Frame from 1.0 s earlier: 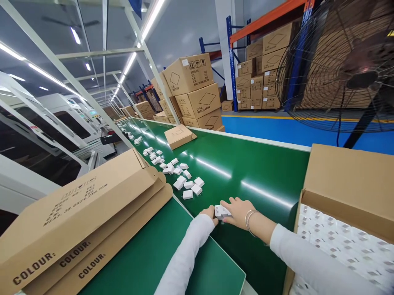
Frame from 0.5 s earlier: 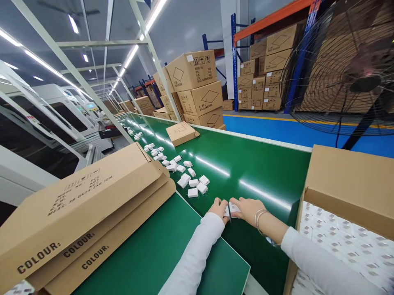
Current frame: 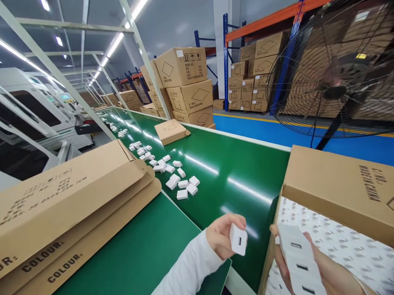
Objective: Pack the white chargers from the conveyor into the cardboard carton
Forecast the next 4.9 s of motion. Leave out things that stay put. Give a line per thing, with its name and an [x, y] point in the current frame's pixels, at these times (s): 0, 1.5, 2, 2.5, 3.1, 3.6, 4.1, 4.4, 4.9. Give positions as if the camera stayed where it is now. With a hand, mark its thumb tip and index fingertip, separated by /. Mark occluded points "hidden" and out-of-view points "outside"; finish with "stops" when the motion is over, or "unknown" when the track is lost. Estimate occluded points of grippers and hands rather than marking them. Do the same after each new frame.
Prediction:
stack of white chargers: [299, 261] [363, 214] hidden hidden hidden hidden hidden hidden hidden
white charger: [238, 238] [331, 211] hidden hidden hidden hidden hidden hidden hidden
white charger: hidden hidden hidden hidden [214, 207] [217, 209] [235, 205] [239, 212] [238, 219]
white charger: hidden hidden hidden hidden [202, 199] [211, 201] [221, 203] [230, 212] [232, 218]
left hand: [239, 253]/[237, 228] [330, 222]/[325, 203] unknown
right hand: [298, 235]/[275, 244] [358, 212]/[354, 204] outside/[377, 212] [296, 203]/[286, 197] [212, 191]/[215, 186] [220, 211]/[218, 202] [235, 210]/[235, 204] [235, 211]/[238, 207] [239, 226]/[233, 209]

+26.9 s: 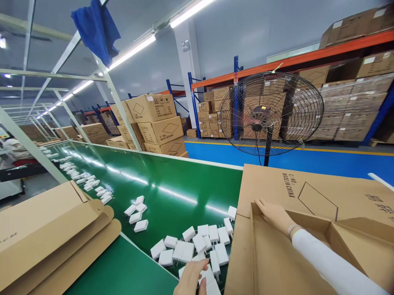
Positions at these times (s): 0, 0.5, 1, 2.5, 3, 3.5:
pair of white chargers: hidden hidden hidden [203, 236] [228, 274] outside
pair of white chargers: hidden hidden hidden [228, 223] [273, 280] outside
right hand: [263, 211]/[258, 204] [314, 220]/[288, 206] [317, 223]/[301, 214] [226, 225]/[232, 224] [272, 286]/[261, 269] outside

